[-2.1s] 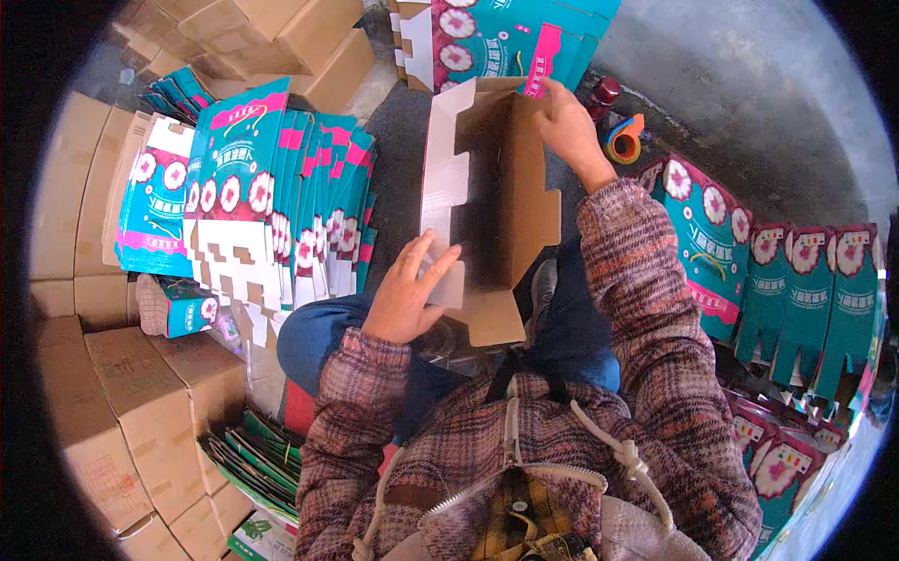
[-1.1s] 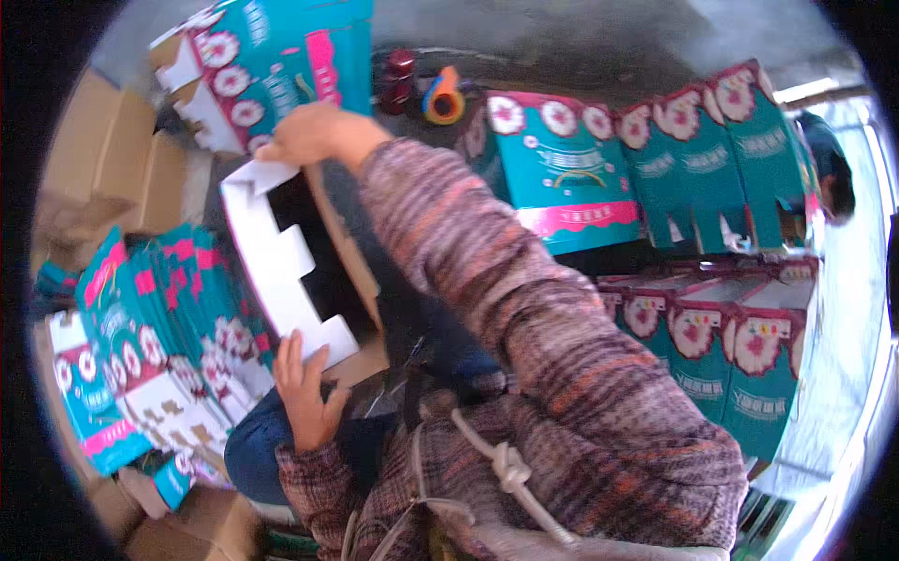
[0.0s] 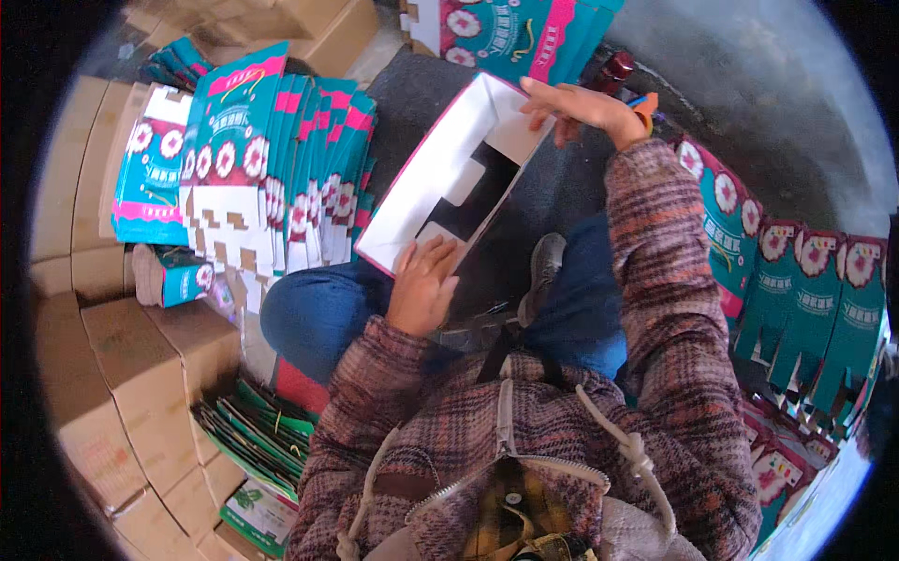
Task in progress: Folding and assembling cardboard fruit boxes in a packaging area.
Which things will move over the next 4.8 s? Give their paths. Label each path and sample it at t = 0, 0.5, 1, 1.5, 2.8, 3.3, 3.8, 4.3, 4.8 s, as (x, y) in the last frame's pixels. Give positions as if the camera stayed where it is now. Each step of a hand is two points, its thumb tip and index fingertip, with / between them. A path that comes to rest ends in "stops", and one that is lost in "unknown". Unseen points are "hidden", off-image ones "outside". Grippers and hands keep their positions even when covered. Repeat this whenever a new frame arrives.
teal and pink fruit box: (461, 182) (454, 181) (455, 182) (462, 198) (504, 200) (508, 209) (493, 214) (504, 210) (499, 207)
left hand: (457, 276)/(456, 245) (447, 241)/(429, 210) (470, 252)/(445, 219) (353, 234)/(382, 226) (426, 225)/(415, 215) (434, 234)/(422, 223) (377, 231)/(399, 222) (441, 251)/(422, 224) (417, 232)/(421, 231)
right hand: (526, 81)/(528, 111) (499, 192)/(482, 143) (497, 198)/(490, 150) (545, 74)/(536, 100) (558, 144)/(570, 145) (558, 126)/(567, 145) (556, 185)/(556, 138) (577, 159)/(608, 151) (562, 182)/(581, 147)

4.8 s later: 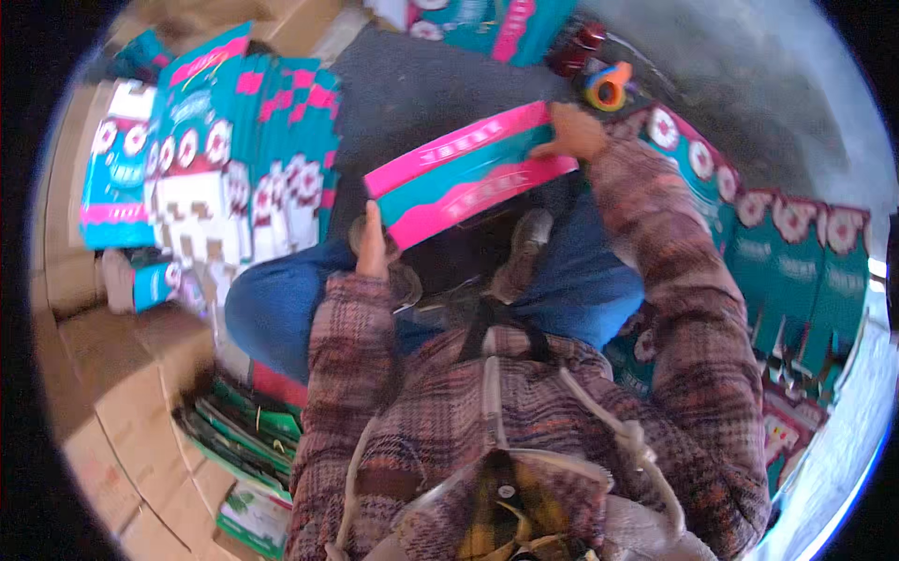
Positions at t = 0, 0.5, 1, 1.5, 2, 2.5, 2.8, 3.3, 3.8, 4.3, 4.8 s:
teal and pink fruit box: (471, 175) (540, 97) (715, 195) stops
teal and pink fruit box: (197, 133) (197, 133) (197, 133) (197, 133) (197, 133) (197, 133) (198, 138) (184, 156) (191, 149) (431, 127) (427, 103)
left hand: (386, 203)/(391, 203) (458, 154)/(439, 129) (655, 242)/(658, 186) (651, 226)/(667, 195) (526, 335)/(528, 304) (228, 241)/(234, 232) (228, 172)/(234, 164) (188, 168)/(202, 160) (200, 256)/(187, 249) (290, 124)/(284, 102) (332, 93)/(274, 71)
right hand: (537, 147)/(556, 112) (646, 91)/(672, 72) (761, 290)/(754, 275) (759, 269)/(770, 275) (565, 209)/(571, 177) (560, 192)/(561, 170) (553, 185)/(550, 165) (563, 186)/(561, 166) (564, 193)/(563, 171) (605, 165)/(616, 133) (491, 75)/(504, 72)

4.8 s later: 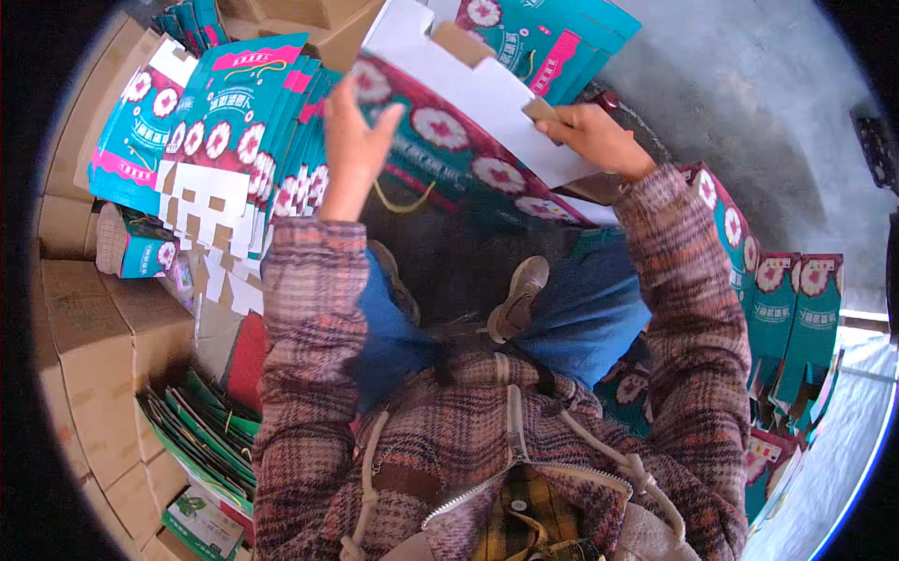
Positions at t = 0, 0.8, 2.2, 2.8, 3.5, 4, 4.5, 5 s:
teal and pink fruit box: (471, 140) (520, 168) (508, 164) (500, 163) (473, 176) (462, 184) (471, 222) (416, 146)
left hand: (403, 108)/(355, 72) (446, 197)/(465, 149) (484, 238)/(479, 198) (504, 253)/(513, 223) (470, 235)/(456, 199) (423, 208)/(401, 187) (392, 205)/(420, 200) (291, 194)/(332, 179)
right hand: (540, 125)/(545, 124) (598, 112)/(591, 121) (580, 112)/(579, 122) (606, 119)/(596, 120) (532, 207)/(526, 156) (544, 166)/(550, 140) (553, 164)/(541, 169) (565, 111)/(528, 130)

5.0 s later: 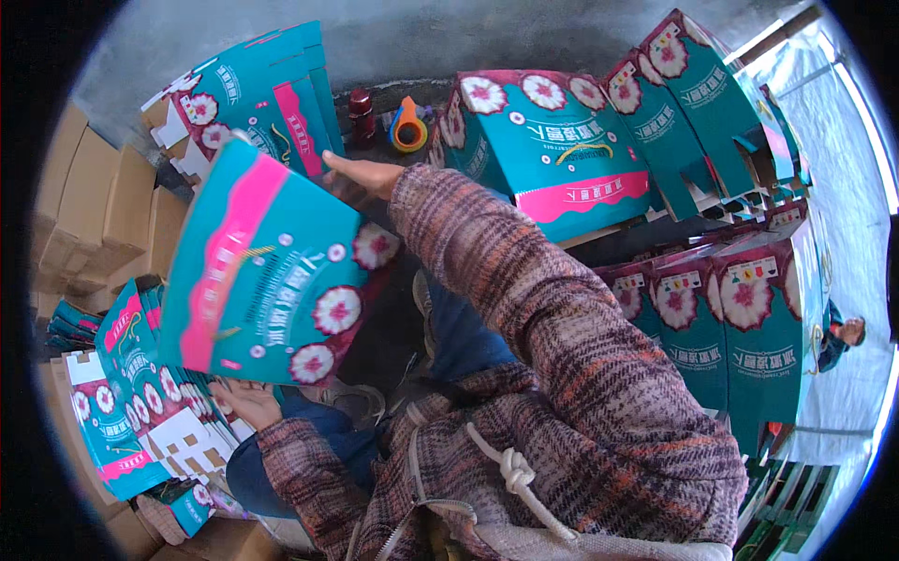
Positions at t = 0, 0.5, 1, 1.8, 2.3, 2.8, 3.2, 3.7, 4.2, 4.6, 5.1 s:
teal and pink fruit box: (274, 266) (346, 266) (328, 266) (315, 277) (323, 282) (330, 272) (321, 286) (319, 276) (486, 110) (596, 112) (617, 113)
left hand: (216, 385)/(230, 353) (277, 335)/(276, 327) (274, 338)/(277, 328) (300, 317)/(297, 318) (277, 340)/(279, 331) (318, 321)/(302, 311) (317, 322)/(301, 314) (303, 322)/(302, 319) (425, 233)/(379, 193) (560, 217)/(537, 156) (540, 224)/(538, 187)
right hand: (328, 155)/(324, 189) (354, 186)/(366, 188) (349, 184)/(362, 191) (340, 169)/(357, 172) (379, 211)/(366, 175) (378, 159)/(396, 138) (399, 240)/(388, 211) (370, 220)/(374, 204) (670, 132)/(651, 119) (698, 184)/(689, 183) (689, 199)/(690, 197)

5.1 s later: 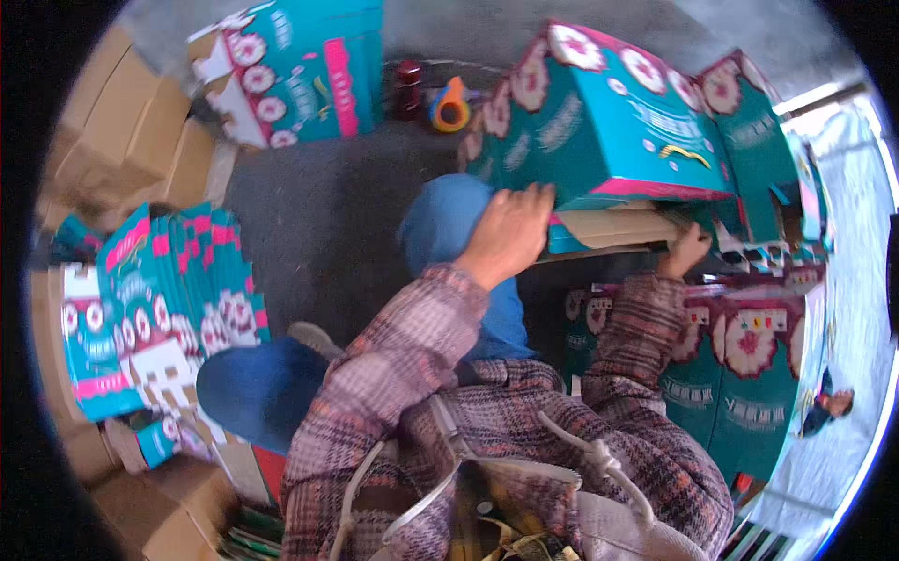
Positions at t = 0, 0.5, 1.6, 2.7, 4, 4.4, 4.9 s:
teal and pink fruit box: (506, 147) (506, 147) (538, 199) (581, 213) (578, 181) (603, 176) (596, 171)
teal and pink fruit box: (632, 123) (672, 161) (617, 184) (641, 187) (643, 164) (669, 168) (658, 158)
stack of assembled teal fruit boxes: (478, 151) (478, 151) (468, 161) (520, 175) (531, 181) (561, 186) (558, 188)
left hand: (539, 225)/(541, 187) (484, 266)/(474, 247) (437, 250)/(445, 222) (415, 243)/(451, 220) (413, 274)/(429, 253) (421, 286)/(439, 265) (416, 274)/(432, 250)
right hand: (695, 219)/(696, 218) (571, 185)/(589, 138) (476, 160)/(474, 152) (501, 171)/(500, 156) (510, 202)/(527, 186) (545, 203)/(562, 186) (533, 206)/(549, 194)

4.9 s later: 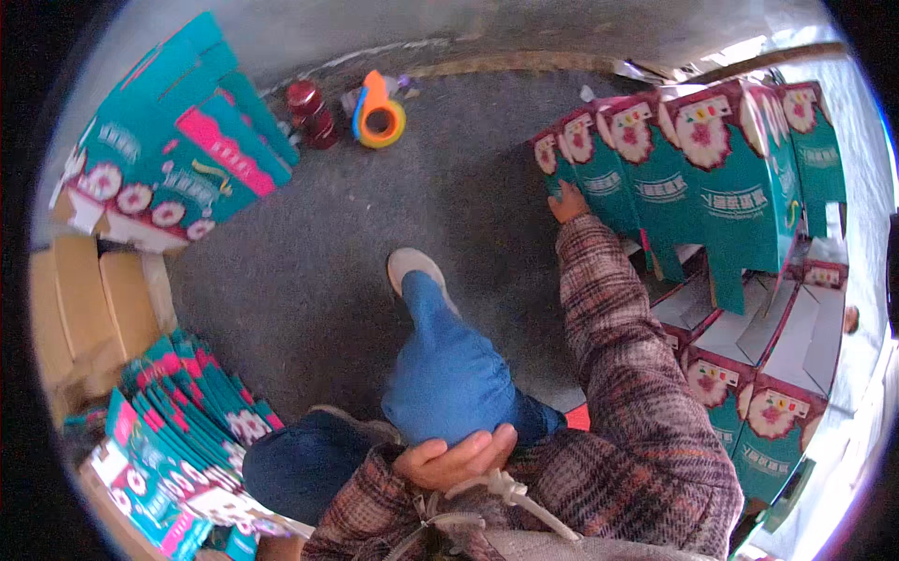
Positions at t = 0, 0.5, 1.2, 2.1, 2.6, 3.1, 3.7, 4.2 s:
teal and pink fruit box: (162, 470) (162, 470) (177, 489) outside (223, 487) (248, 460) (334, 434) (361, 409)
stack of assembled teal fruit boxes: (579, 175) (578, 220) stops
left hand: (499, 456)/(512, 433) (440, 453)/(432, 433) (214, 473)/(209, 464) (221, 560)/(212, 552) (198, 525)/(180, 503) (188, 466)/(155, 463) (378, 429)/(318, 412) (370, 418)/(339, 406)
right hand: (548, 196)/(561, 174) (423, 273)/(418, 281) (332, 407)/(305, 386) (365, 369)/(340, 343) (257, 407)/(177, 371) (322, 437)/(314, 403) (352, 372)/(352, 362) (376, 346)/(390, 342)

